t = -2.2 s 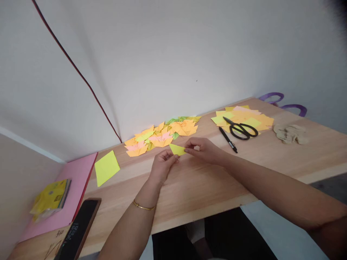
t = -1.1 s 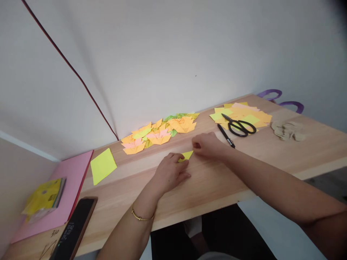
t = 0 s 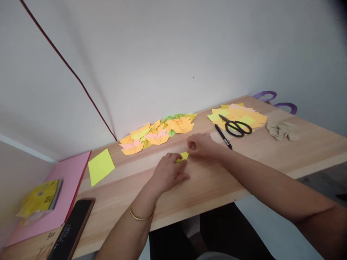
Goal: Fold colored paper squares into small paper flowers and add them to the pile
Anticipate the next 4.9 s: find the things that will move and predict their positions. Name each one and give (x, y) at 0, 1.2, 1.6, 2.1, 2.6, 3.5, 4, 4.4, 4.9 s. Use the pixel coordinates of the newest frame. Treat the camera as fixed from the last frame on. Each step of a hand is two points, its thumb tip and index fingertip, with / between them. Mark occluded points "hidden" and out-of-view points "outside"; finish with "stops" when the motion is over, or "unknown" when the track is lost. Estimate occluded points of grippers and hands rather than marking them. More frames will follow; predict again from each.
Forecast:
left hand: (189, 176)/(188, 165) (189, 176)/(187, 166) (187, 174)/(186, 168) (187, 175)/(187, 173) (188, 177)/(188, 173) stops
right hand: (191, 150)/(192, 148) (189, 153)/(190, 155) (188, 161)/(188, 153) (189, 153)/(190, 151) (188, 156)/(191, 153) (191, 154)/(193, 154) (190, 160)/(193, 160) stops

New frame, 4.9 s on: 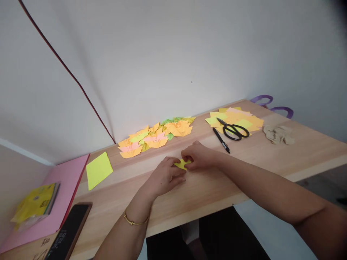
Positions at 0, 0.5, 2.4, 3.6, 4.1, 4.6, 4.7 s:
left hand: (185, 180)/(188, 175) (183, 174)/(184, 169) (179, 170)/(179, 169) stops
right hand: (188, 166)/(190, 164) (250, 122)/(250, 116) unknown

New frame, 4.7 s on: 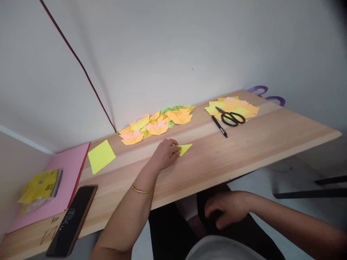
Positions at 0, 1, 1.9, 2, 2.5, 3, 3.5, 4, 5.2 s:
folded yellow paper: (184, 149) (176, 148) (171, 133) (169, 132) (171, 132) (176, 137) (174, 137) (176, 142) (166, 135)
left hand: (179, 153)/(182, 153) (176, 144)/(175, 150) (171, 139)/(170, 142) (170, 138)/(168, 142) (168, 137)/(170, 140) (171, 138)/(171, 145) (169, 136)/(169, 142) (170, 137)/(174, 144) (169, 136)/(164, 131)
right hand: (219, 226)/(208, 220) (178, 145)/(183, 147) (179, 128)/(185, 135) (182, 124)/(181, 132) (180, 128)/(178, 133) (180, 138)/(174, 123) (181, 136)/(172, 123) (180, 135)/(179, 137) (176, 139)/(179, 139)

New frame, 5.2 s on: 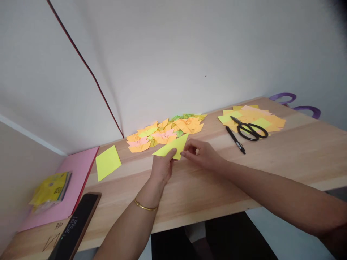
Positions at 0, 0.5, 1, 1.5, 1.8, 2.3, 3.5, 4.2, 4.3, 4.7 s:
folded yellow paper: (173, 147) (177, 150) (177, 150) (176, 152) (175, 152) (174, 154) (179, 156) (180, 152) stops
left hand: (177, 149)/(172, 142) (181, 152)/(177, 142) (179, 151)/(180, 146) (178, 151)/(181, 149) (181, 153)/(181, 150) (182, 153)/(183, 153) (184, 155)/(184, 160) (188, 159)/(188, 157) (188, 158)/(187, 158) (185, 155)/(185, 157)

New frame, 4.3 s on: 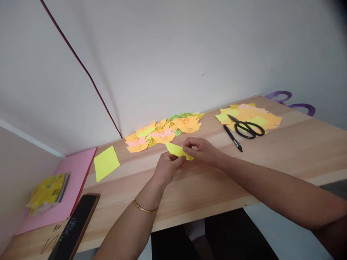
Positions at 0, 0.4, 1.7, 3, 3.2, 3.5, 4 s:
folded yellow paper: (178, 151) (180, 151) (181, 147) (185, 155) stops
left hand: (187, 157)/(186, 157) (183, 154)/(183, 156) (173, 147)/(185, 152) (185, 162)/(185, 163) (186, 162)/(186, 163) stops
right hand: (186, 151)/(187, 153) (185, 149)/(187, 153) (186, 147)/(189, 151) (186, 154)/(187, 155) (189, 148)/(186, 147) (190, 153)/(191, 151) (194, 155)/(194, 150)

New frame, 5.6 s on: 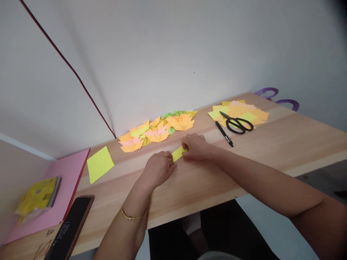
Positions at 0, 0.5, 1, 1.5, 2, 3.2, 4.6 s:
folded yellow paper: (178, 153) (175, 154) (176, 155) (174, 146) (175, 147) (171, 145) (169, 142)
left hand: (175, 165)/(173, 171) (175, 161)/(168, 158) (175, 161)/(170, 158) (173, 150)/(172, 152) (169, 147)/(169, 152) (175, 150)/(173, 148) (165, 145)/(164, 143)
right hand: (185, 154)/(186, 150) (185, 154)/(186, 150) (181, 154)/(179, 154) (179, 146)/(180, 148) (179, 143)/(181, 148) (176, 153)/(174, 152) (179, 142)/(179, 134)

